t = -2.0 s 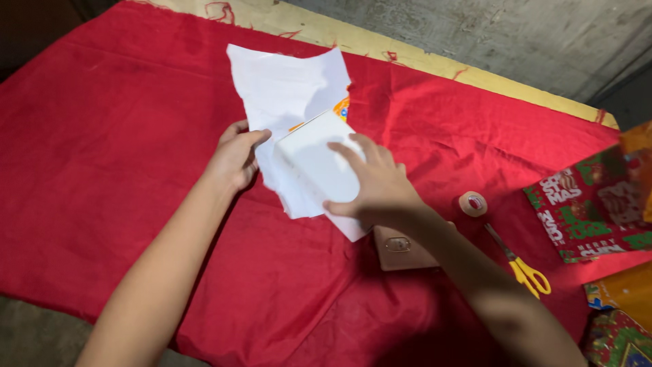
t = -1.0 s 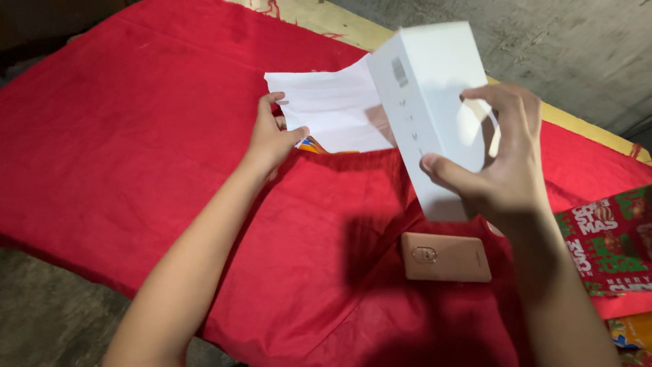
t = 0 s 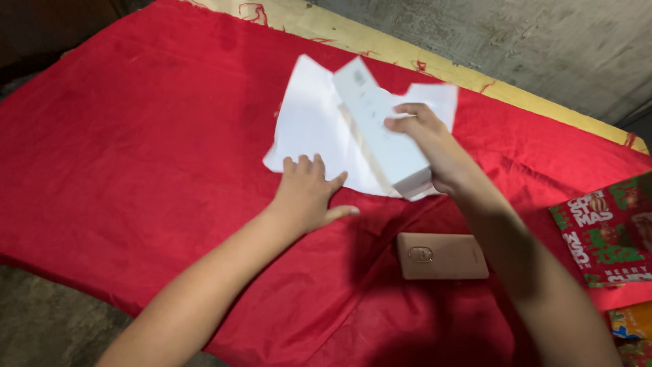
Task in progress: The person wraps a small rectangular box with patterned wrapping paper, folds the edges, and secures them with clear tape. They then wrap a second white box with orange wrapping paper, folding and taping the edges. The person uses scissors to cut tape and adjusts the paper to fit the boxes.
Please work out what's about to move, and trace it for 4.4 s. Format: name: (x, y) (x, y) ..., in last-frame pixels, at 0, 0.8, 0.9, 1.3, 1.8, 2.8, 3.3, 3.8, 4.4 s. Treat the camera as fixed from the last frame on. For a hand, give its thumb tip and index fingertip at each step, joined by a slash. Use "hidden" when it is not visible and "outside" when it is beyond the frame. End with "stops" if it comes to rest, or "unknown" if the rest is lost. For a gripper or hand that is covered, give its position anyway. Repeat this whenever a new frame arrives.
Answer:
white rectangular box: (379, 127) (357, 139) (354, 138) (352, 138) (366, 148) (367, 152) (366, 149) (365, 151) (369, 155)
orange patterned wrapping paper: (331, 133) (331, 161) (329, 162) (343, 178) (369, 141) (365, 138) (363, 134) (363, 139) (361, 141)
left hand: (353, 214)/(341, 175) (338, 239)/(354, 214) (333, 232)/(351, 213) (291, 184)/(310, 177) (325, 178)/(330, 168) (332, 167)/(327, 163) (346, 188)/(345, 173) (347, 203)/(352, 178) (354, 209)/(356, 178)
right hand: (393, 122)/(391, 111) (356, 171)/(369, 130) (353, 175)/(365, 134) (349, 179)/(361, 137) (377, 219)/(382, 180) (413, 204)/(390, 185) (395, 208)/(369, 183) (392, 202)/(368, 178) (414, 113)/(432, 104)

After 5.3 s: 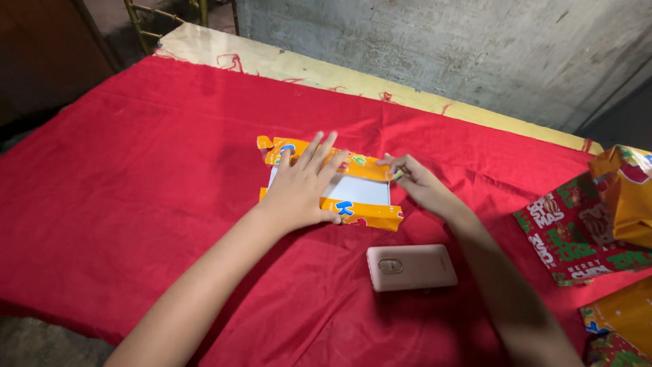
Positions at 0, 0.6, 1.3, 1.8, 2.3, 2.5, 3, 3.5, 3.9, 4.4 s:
white rectangular box: (341, 188) (342, 190) (342, 190) (344, 190) (346, 193) (345, 192) (346, 185) (332, 184) (350, 191) (359, 189)
orange patterned wrapping paper: (341, 166) (339, 175) (337, 175) (336, 175) (337, 174) (337, 174) (331, 171) (326, 173) (337, 183) (347, 180)
left hand: (338, 222)/(340, 154) (336, 218)/(333, 187) (342, 216)/(332, 188) (343, 216)/(332, 190) (347, 219)/(336, 185) (348, 219)/(335, 186) (356, 215)/(336, 184) (262, 147)/(272, 134) (275, 183)/(297, 173) (296, 204)/(313, 175)
right hand: (396, 178)/(392, 172) (411, 183)/(393, 180) (396, 201)/(367, 189) (393, 192)/(363, 184) (370, 186)/(346, 182) (371, 187)/(349, 183) (370, 221)/(367, 206) (376, 213)/(379, 192) (367, 224)/(376, 200) (380, 226)/(380, 198)

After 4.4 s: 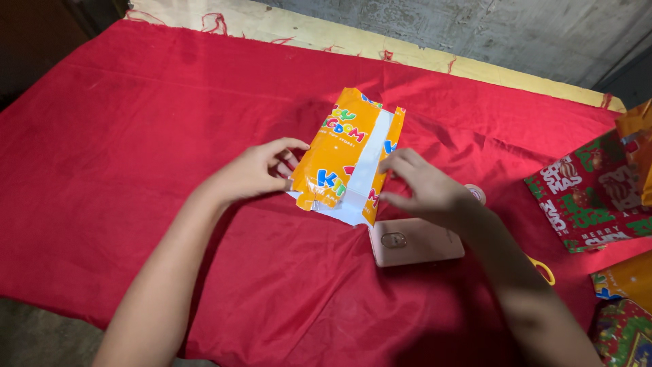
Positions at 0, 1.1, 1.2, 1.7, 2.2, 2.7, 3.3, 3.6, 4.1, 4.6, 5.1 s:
white rectangular box: (358, 165) (371, 151) (371, 151) (371, 150) stops
orange patterned wrapping paper: (344, 156) (355, 151) stops
left hand: (291, 184)/(308, 152) (332, 194)/(319, 169) (334, 191)/(320, 169) (333, 194)/(341, 175) (344, 192)/(347, 176) (349, 191)/(347, 176) (346, 190)/(338, 165) (316, 175)/(317, 157) (310, 190)/(333, 158) (315, 194)/(336, 165) (318, 194)/(335, 165)
right hand: (382, 204)/(381, 173) (385, 204)/(387, 173) (382, 201)/(387, 171) (378, 197)/(387, 177) (381, 198)/(392, 184) (380, 196)/(397, 186) (379, 193)/(398, 185) (387, 195)/(398, 181) (394, 194)/(391, 166) (405, 201)/(391, 172) (401, 196)/(394, 170)

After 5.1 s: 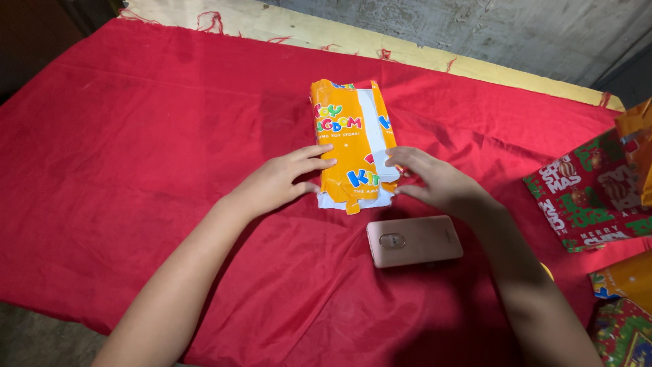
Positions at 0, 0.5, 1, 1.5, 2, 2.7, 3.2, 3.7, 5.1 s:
orange patterned wrapping paper: (352, 146) (352, 147) (351, 146) (351, 144) (352, 137) (355, 134) (353, 134) (351, 132) (351, 128)
left hand: (315, 191)/(332, 161) (326, 202)/(334, 165) (325, 202)/(330, 163) (318, 193)/(332, 163) (321, 189)/(343, 182) (345, 195)/(337, 179) (346, 190)/(333, 181) (343, 186)/(343, 160) (341, 180)/(308, 110)
right hand: (399, 192)/(391, 166) (392, 189)/(392, 167) (390, 193)/(387, 171) (385, 190)/(383, 169) (385, 189)/(371, 179) (359, 197)/(366, 179) (365, 188)/(373, 170) (368, 191)/(379, 159) (381, 168)/(392, 140)

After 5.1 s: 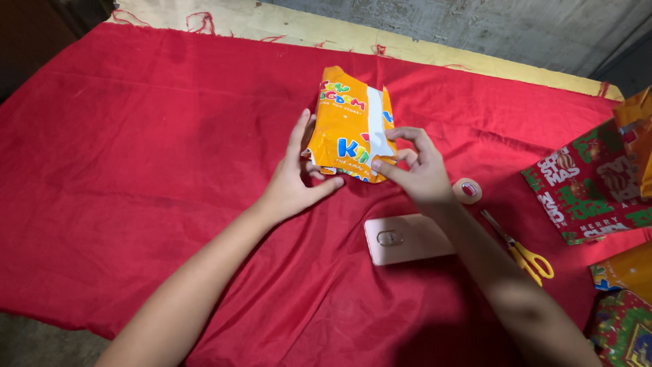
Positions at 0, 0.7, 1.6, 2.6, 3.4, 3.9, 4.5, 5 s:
white rectangular box: (367, 127) (365, 129) (366, 130) (387, 132) (385, 133) (381, 132) stops
orange patterned wrapping paper: (346, 127) (348, 131) (350, 131) (364, 130) (362, 132) (357, 131) (359, 137) (355, 138)
left hand: (338, 180)/(303, 110) (332, 174)/(335, 145) (336, 170)/(316, 163) (339, 176)/(344, 153) stops
right hand: (378, 166)/(388, 137) (394, 157)/(397, 141) (387, 160)/(392, 144) (415, 184)/(415, 155) (434, 271)/(428, 250) (447, 251)/(435, 233) (393, 203)/(393, 189) (349, 202)/(345, 184)

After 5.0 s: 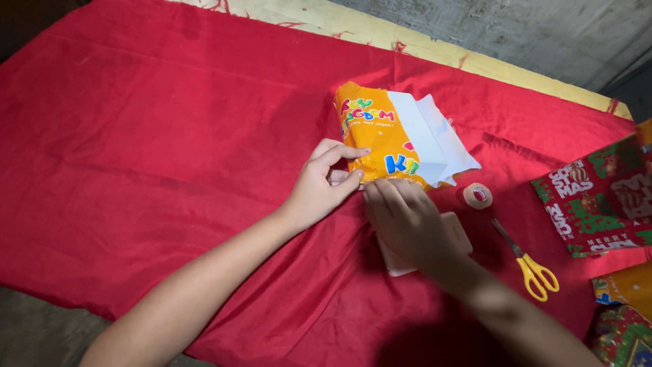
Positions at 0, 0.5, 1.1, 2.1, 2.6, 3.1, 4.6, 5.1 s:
white rectangular box: (405, 135) (402, 133) (405, 130) (396, 133) (398, 143) (389, 142) (381, 138) (379, 138)
orange patterned wrapping paper: (381, 137) (378, 134) (380, 134) (372, 143) (373, 145) (370, 142) (368, 130) (366, 132)
left hand: (359, 174)/(367, 153) (357, 174)/(365, 154) (360, 177)/(369, 159) (360, 202)/(372, 182) (352, 203)/(357, 168) (351, 179)/(345, 157) (372, 191)/(371, 170) (370, 193)/(372, 169)
right hand: (369, 201)/(367, 184) (365, 202)/(367, 182) (368, 194)/(383, 169) (393, 189)/(385, 152) (447, 136)/(435, 150) (422, 156)/(410, 142) (412, 167)/(406, 130) (440, 272)/(434, 249)

